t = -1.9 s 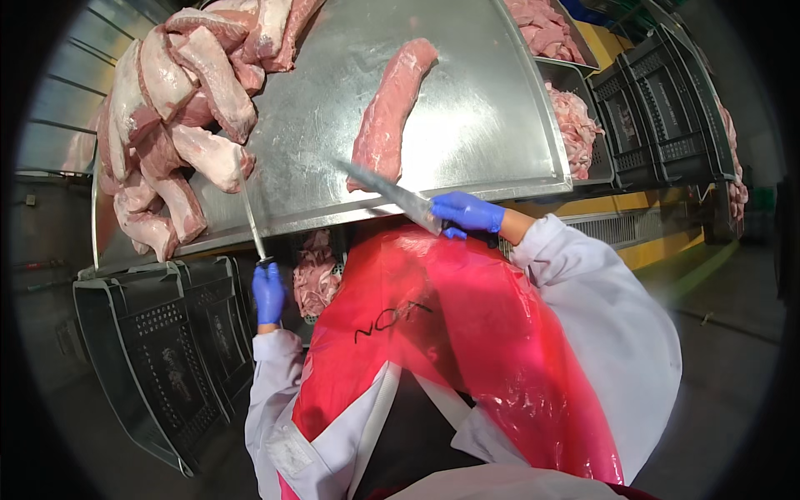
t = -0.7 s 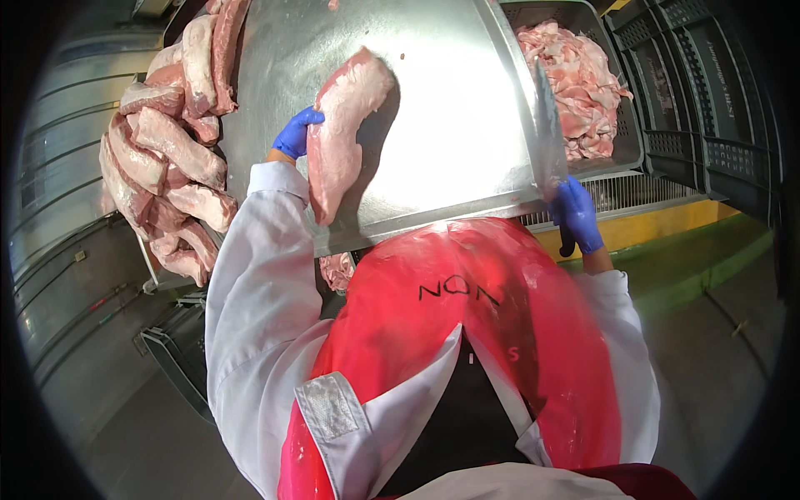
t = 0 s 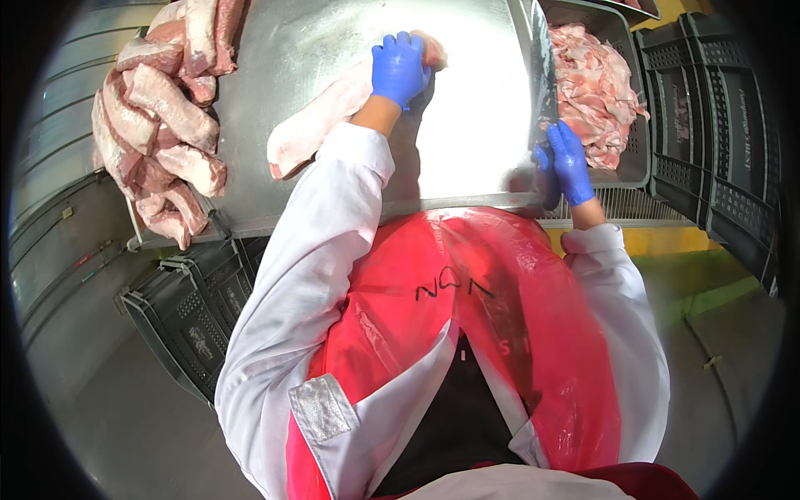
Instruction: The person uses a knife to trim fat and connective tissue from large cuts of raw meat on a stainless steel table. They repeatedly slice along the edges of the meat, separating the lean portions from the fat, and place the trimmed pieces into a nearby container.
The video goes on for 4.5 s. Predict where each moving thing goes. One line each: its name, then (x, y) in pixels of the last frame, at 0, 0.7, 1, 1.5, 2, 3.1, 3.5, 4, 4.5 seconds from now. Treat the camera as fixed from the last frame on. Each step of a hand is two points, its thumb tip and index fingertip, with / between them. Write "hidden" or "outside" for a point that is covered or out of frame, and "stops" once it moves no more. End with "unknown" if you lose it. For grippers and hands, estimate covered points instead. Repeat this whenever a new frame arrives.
large black-handled knife: (546, 106) (492, 79) (437, 53) (434, 101) (428, 123) (354, 135) (320, 172) (285, 157) (372, 222)
long raw pork loin: (348, 100) (348, 93) (342, 91) (335, 100) (339, 109) (351, 102) (332, 113) (330, 115) (343, 94)
long strip of fat and meat: hidden hidden hidden (380, 31) (401, 39) (356, 82) (296, 128) (267, 168) (293, 165)
left hand: (424, 67)/(416, 44) (408, 43)/(394, 43) (406, 39)/(392, 40) (386, 30)/(375, 32) (400, 38)/(399, 31) (395, 40)/(377, 31) (267, 80)/(304, 83) (194, 165)/(223, 230) (218, 179)/(223, 167)
right hand: (548, 128)/(541, 130) (478, 80)/(484, 64) (431, 58)/(441, 25) (435, 106)/(425, 69) (411, 113)/(407, 101) (335, 136)/(337, 116) (323, 186)/(318, 149) (276, 165)/(277, 139) (409, 233)/(372, 207)

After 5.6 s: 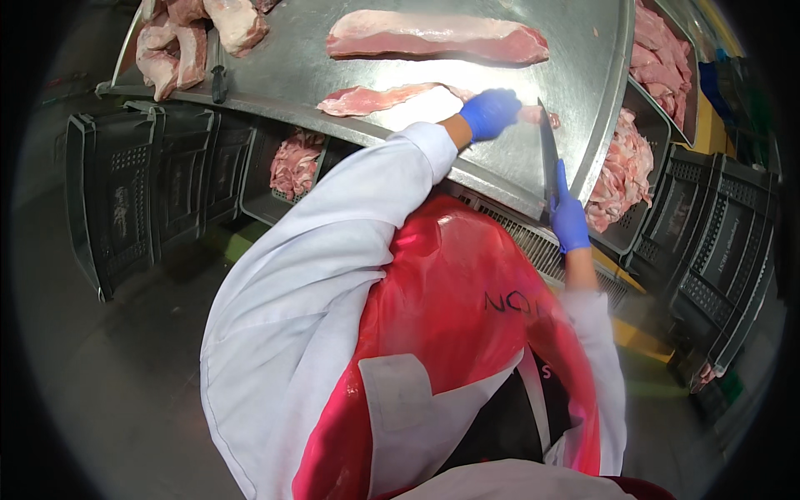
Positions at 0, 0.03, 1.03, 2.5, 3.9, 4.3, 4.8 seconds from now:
large black-handled knife: (549, 160) (548, 155) (528, 141) (532, 160) (572, 91) (559, 83) (526, 101)
long raw pork loin: (438, 37) (438, 37) (438, 37) (438, 37) (440, 42) (458, 50) (452, 48)
long strip of fat and meat: (431, 97) (433, 97) (426, 102) (689, 153) hidden hidden hidden
left hand: (517, 120)/(518, 111) (516, 123)/(517, 115) (346, 93)/(329, 75) (672, 128)/(674, 107) (512, 45)/(515, 34) (536, 46)/(533, 44) (530, 40)/(526, 39)
right hand: (554, 194)/(563, 159) (553, 190)/(561, 155) (532, 172)/(546, 132) (534, 192)/(546, 159) (560, 92)/(589, 94) (545, 85)/(572, 82) (521, 106)/(540, 86)

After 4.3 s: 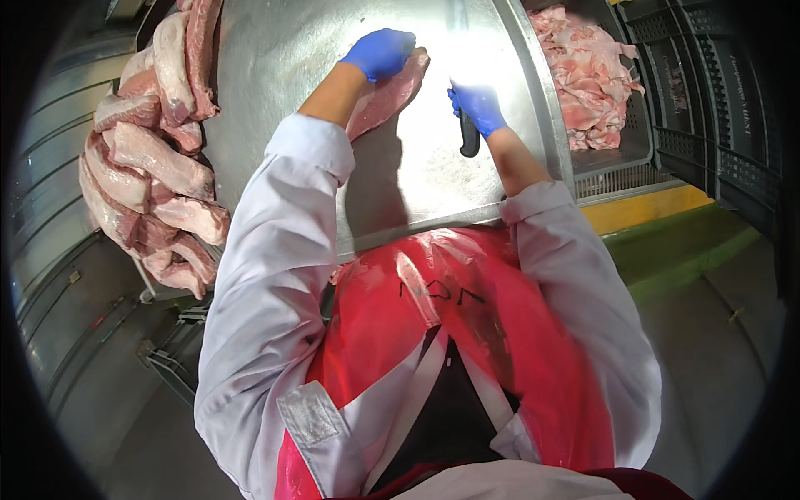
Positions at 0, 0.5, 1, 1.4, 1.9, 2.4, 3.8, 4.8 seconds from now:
large black-handled knife: (460, 62) (444, 119) (411, 71) (494, 138) (445, 54) (406, 79) (366, 118) (342, 129)
long raw pork loin: (362, 106) (355, 113) (349, 108) (355, 110) (354, 107) (346, 117) (323, 134) (338, 123)
left hand: (408, 52)/(405, 51) (398, 54)/(395, 53) (387, 40)/(384, 40) (373, 38)/(358, 43) (383, 39)/(369, 46) (377, 35)/(368, 33) (374, 9)/(371, 17) (436, 48)/(425, 49)
right hand: (449, 79)/(470, 47) (443, 130)/(444, 88) (414, 94)/(416, 60) (487, 156)/(491, 112) (432, 70)/(444, 38) (406, 92)/(395, 58) (361, 126)/(361, 86) (339, 153)/(338, 131)

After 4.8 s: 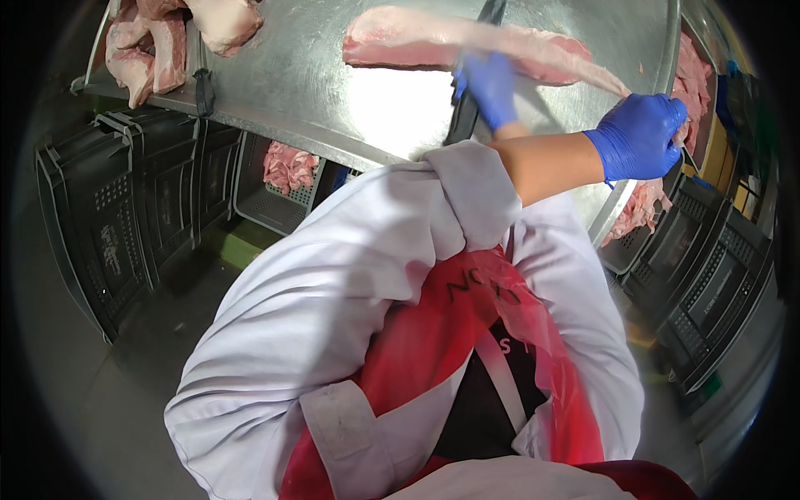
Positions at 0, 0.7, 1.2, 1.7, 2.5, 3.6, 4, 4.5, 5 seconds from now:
large black-handled knife: (475, 56) (401, 83) (389, 38) (351, 47) (464, 134) (577, 63) (628, 118) (706, 182) (595, 112)
long raw pork loin: (462, 47) (454, 41) (449, 34) (453, 42) (466, 35) (466, 35) (473, 32) (477, 56) (494, 73)
long pale strip of fat: (594, 75) (581, 57) (539, 20) (550, 14) (510, 93) (515, 101) (552, 126) hidden hidden
left hand: (671, 126)/(666, 119) (720, 153)/(711, 144) (760, 190)/(752, 170) unknown
right hand: (454, 71)/(463, 53) (397, 86)/(401, 72) (378, 70)/(398, 38) (328, 55)/(331, 23) (487, 159)/(475, 118) (569, 63)/(586, 50) (638, 115)/(639, 94) (705, 186)/(718, 178) (594, 111)/(620, 98)

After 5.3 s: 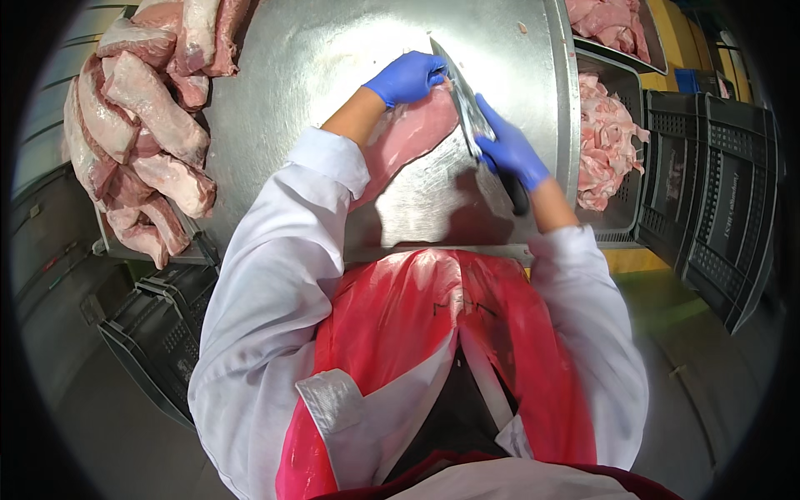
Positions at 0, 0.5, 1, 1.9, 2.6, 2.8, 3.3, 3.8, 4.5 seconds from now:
large black-handled knife: (472, 121) (467, 143) (440, 131) (404, 174) (375, 212) (403, 144) (354, 196) (421, 232) (400, 115)
long raw pork loin: (398, 140) (391, 140) (387, 147) (368, 164) (367, 160) (367, 160) (367, 160) (367, 160) (384, 166)
thin strip of fat: hidden (434, 76) (446, 73) (410, 83) (353, 92) (294, 103) (156, 266) hidden hidden
left hand: (443, 80)/(442, 74) (440, 66)/(435, 66) (461, 51)/(452, 54) (465, 21)/(459, 27) outside (230, 32)/(230, 39) (105, 321)/(103, 312) (271, 226)/(255, 214) (356, 142)/(356, 138)
right hand: (479, 137)/(481, 98) (468, 149)/(466, 109) (441, 135)/(443, 96) (403, 182)/(416, 138) (383, 232)/(391, 184) (395, 162)/(412, 118) (365, 205)/(359, 159) (427, 244)/(424, 195) (399, 127)/(399, 88)

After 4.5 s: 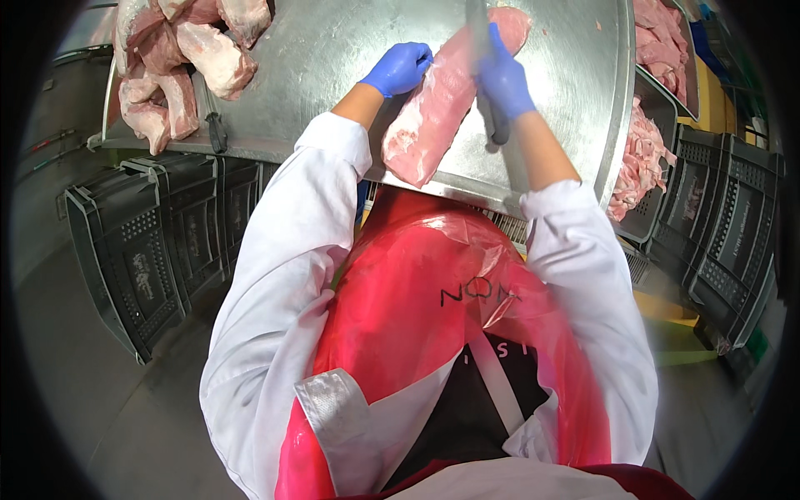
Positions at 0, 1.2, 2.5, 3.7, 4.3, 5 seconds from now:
large black-handled knife: (481, 50) (442, 106) (476, 196) (406, 127) (403, 201) (424, 85)
long raw pork loin: (448, 94) (447, 91) (435, 96) (421, 96) (408, 101) (435, 88)
small sliver of fat: hidden (423, 70) (338, 110) hidden hidden hidden
small scrap of fat: hidden hidden hidden (383, 111) (337, 114) hidden
left hand: (430, 61)/(429, 59) (412, 48)/(426, 41) (280, 110)/(281, 96) (371, 131)/(370, 126) (329, 113)/(331, 105) (374, 133)/(368, 136)
right hand: (478, 59)/(488, 29) (457, 127)/(448, 88) (491, 213)/(477, 168) (420, 149)/(411, 110) (421, 211)/(401, 174) (428, 100)/(432, 59)

